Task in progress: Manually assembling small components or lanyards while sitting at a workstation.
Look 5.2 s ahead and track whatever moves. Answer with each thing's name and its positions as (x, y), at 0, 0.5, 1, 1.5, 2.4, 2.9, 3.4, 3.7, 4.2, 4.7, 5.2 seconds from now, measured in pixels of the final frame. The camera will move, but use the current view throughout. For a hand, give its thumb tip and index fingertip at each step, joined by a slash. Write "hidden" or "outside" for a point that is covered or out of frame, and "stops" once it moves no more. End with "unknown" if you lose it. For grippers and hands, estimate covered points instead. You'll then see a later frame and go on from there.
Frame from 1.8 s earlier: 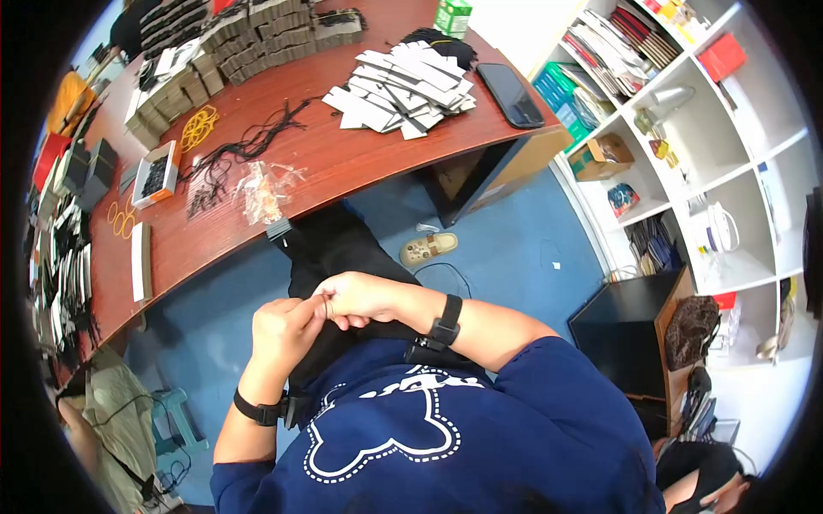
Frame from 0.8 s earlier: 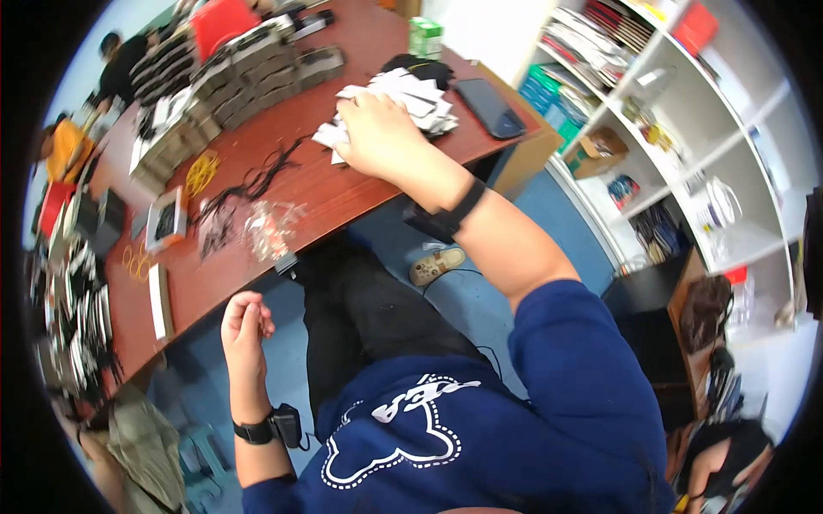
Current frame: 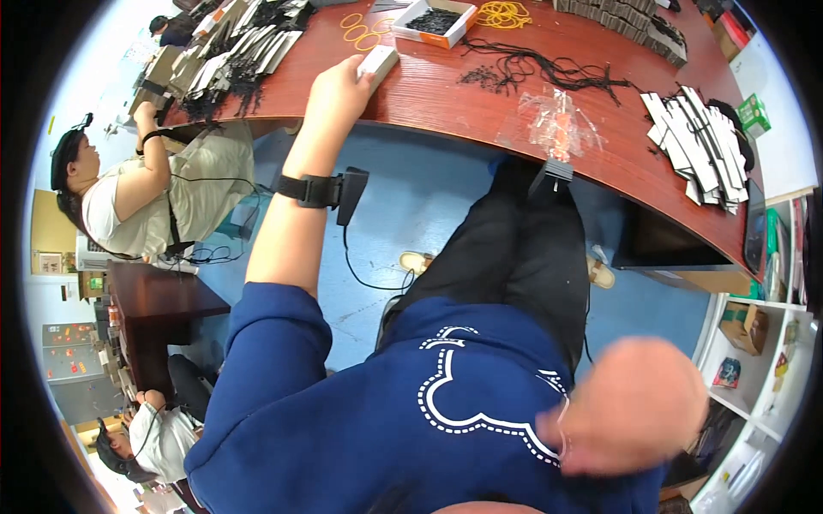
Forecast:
grey paper tag: (377, 64) (491, 153) (550, 196) stops
thin black cord: hidden hidden hidden (580, 75) (611, 133) (628, 156) (588, 158) (560, 218) (536, 216) (523, 215) (504, 218)
left hand: (372, 73)/(362, 56) (493, 164)/(493, 141) (549, 195)/(542, 194) (499, 207)/(498, 195) (591, 83)/(601, 98) (549, 66)/(561, 78) (493, 88)/(506, 94) (525, 196)/(531, 195) (517, 210)/(524, 211) (506, 196)/(515, 193) (512, 205)/(516, 207)
right hand: (560, 449)/(546, 426) (542, 235)/(541, 220) (565, 197)/(566, 197) (588, 76)/(591, 73) (624, 168)/(627, 176) (686, 238)/(679, 251) (713, 253)/(696, 275) (600, 238)/(579, 237) (575, 231)/(548, 234) (561, 228)/(539, 239) (537, 229)/(519, 239)

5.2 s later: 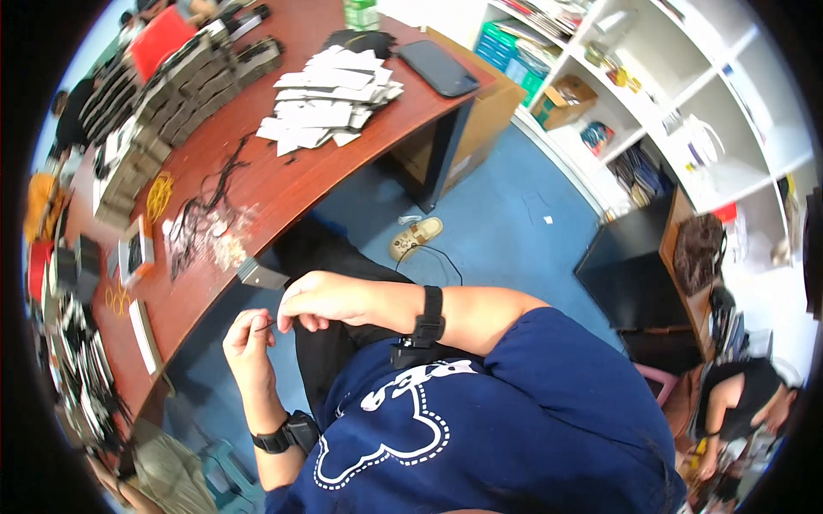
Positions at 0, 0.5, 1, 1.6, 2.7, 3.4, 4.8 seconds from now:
thin black cord: (267, 326) (306, 326) (305, 331) (322, 349) (308, 375) (327, 335) hidden
left hand: (264, 313)/(269, 309) (294, 330)/(297, 323) (296, 334)/(298, 329) (320, 361)/(323, 356) (300, 386)/(302, 377) (314, 345)/(315, 339) (311, 343)/(308, 337)
right hand: (286, 307)/(288, 325) (313, 317)/(317, 332) (306, 315)/(313, 329) (320, 332)/(322, 344) (309, 361)/(313, 370) (331, 323)/(334, 335) (304, 321)/(314, 343)

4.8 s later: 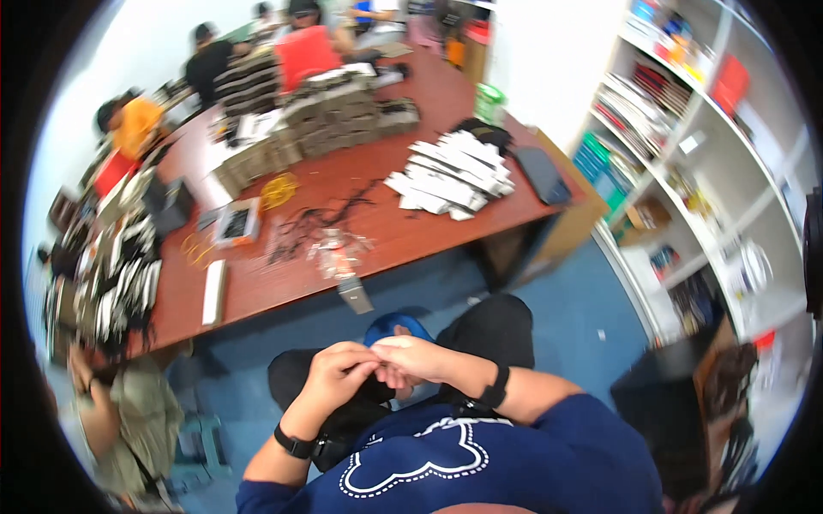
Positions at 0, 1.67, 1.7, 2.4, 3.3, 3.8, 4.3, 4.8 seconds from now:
thin black cord: hidden (360, 346) (360, 346) (365, 344) (368, 340) (371, 335) stops
small black cord fastener: hidden hidden hidden hidden (272, 258) (311, 287) (368, 324) (366, 323)
left hand: (373, 363)/(374, 357) (354, 346)/(356, 340) (354, 345)/(356, 341) (357, 346)/(358, 346) (266, 265)/(263, 261) (334, 311)/(328, 302) (365, 333)/(356, 329) (369, 338)/(362, 332)
right hand: (373, 345)/(372, 366) (360, 351)/(362, 354) (360, 351)/(361, 354) (361, 354)/(370, 357) (368, 337)/(368, 338) (371, 324)/(371, 326) stops

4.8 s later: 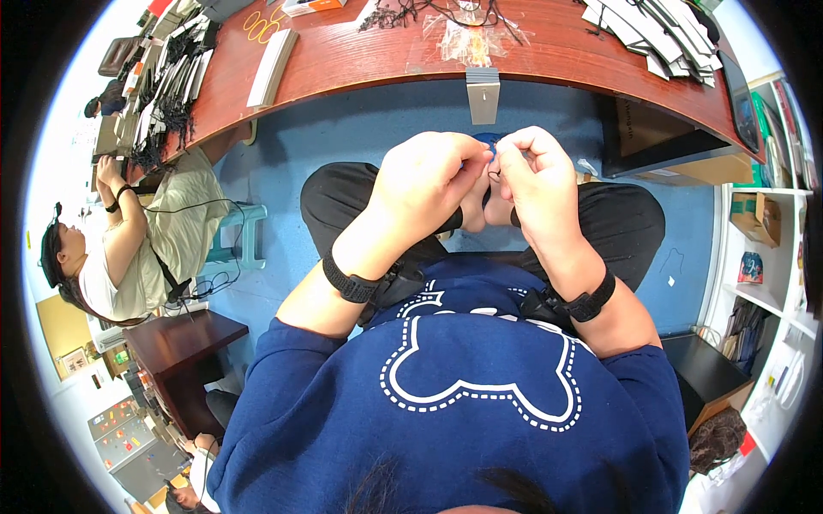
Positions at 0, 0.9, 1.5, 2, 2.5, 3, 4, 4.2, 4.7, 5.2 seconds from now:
thin black cord: (492, 167) (493, 185) (482, 169) (470, 196) (474, 204) (465, 212) (473, 175) (473, 187) stops
left hand: (483, 165)/(479, 155) (483, 149)/(493, 136) (471, 158)/(469, 160) (478, 206)/(475, 214) (477, 206)/(479, 218) (479, 226)/(477, 234) (468, 184)/(469, 183) (471, 192)/(474, 199) (478, 196)/(479, 197) (470, 188)/(473, 197)
right hand: (497, 145)/(496, 149) (493, 152)/(490, 148) (483, 179)/(488, 178) (484, 195)/(485, 192) (487, 190)/(488, 184) (477, 211)/(477, 205) (477, 174)/(477, 174) (475, 186)/(474, 183) (482, 186)/(484, 183) (486, 193)/(486, 187)

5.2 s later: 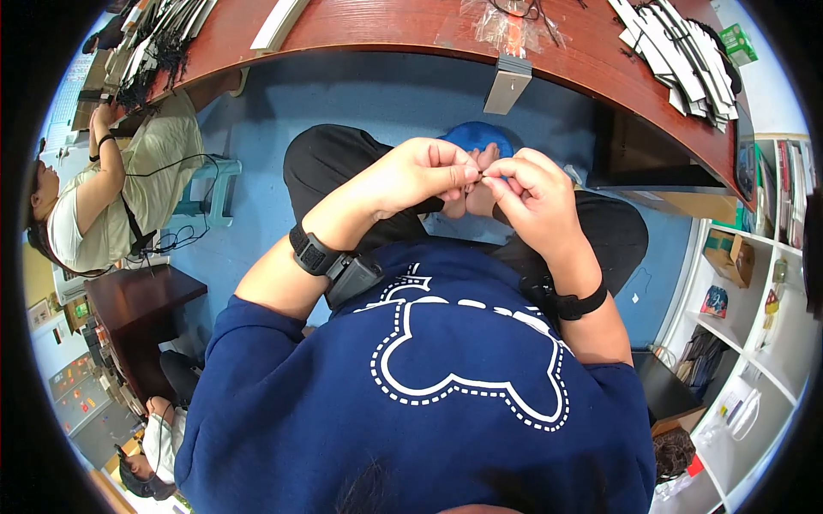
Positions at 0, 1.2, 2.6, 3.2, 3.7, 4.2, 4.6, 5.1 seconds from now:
thin black cord: (482, 176) (510, 174) (485, 155) (479, 179) (478, 194) (475, 196) (475, 190) (497, 144)
left hand: (474, 175)/(475, 184) (483, 173)/(476, 171) (471, 139)/(472, 138) (475, 150)/(478, 149) (476, 152)/(479, 144) (475, 148)/(466, 134) (479, 160)/(478, 131) (469, 144)/(468, 143)
right hand: (490, 183)/(492, 177) (490, 175)/(494, 176) (498, 170)/(496, 155) (492, 161)/(490, 164) (487, 161)/(484, 158) (489, 157)/(484, 159) (484, 157)/(481, 154) (535, 135)/(520, 136)

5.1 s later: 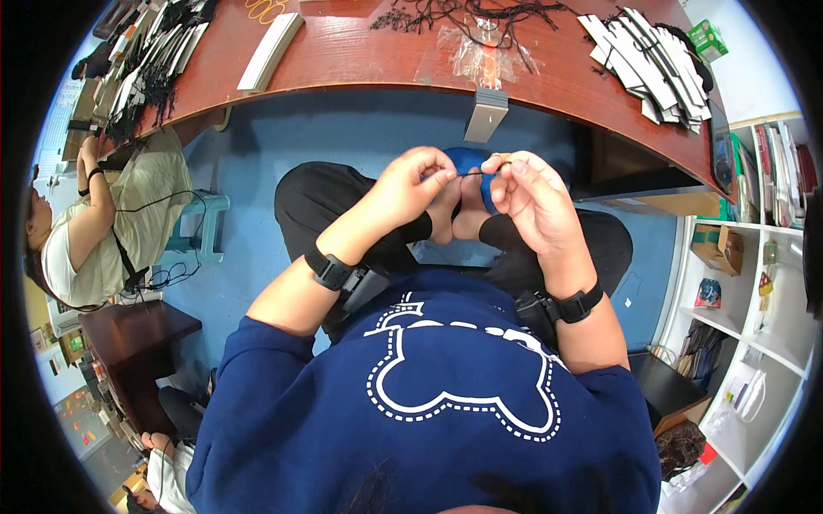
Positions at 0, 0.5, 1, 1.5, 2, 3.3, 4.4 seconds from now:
grey paper tag: (484, 123) (484, 123) (483, 124) (494, 125) (488, 136) (476, 238) hidden
thin black cord: (478, 173) (488, 127) (489, 136) (493, 148) (486, 167) (453, 177) hidden
left hand: (452, 174)/(451, 173) (471, 182)/(468, 186) (471, 156)/(479, 108) (475, 138)/(475, 125) (488, 134)/(487, 136) (441, 157)/(445, 169) (291, 28)/(274, 20)
right hand: (514, 163)/(500, 165) (504, 139)/(493, 133) (492, 149)/(499, 118) (498, 156)/(491, 158) (489, 160)/(493, 179) (461, 235)/(470, 234) (549, 346)/(532, 330)

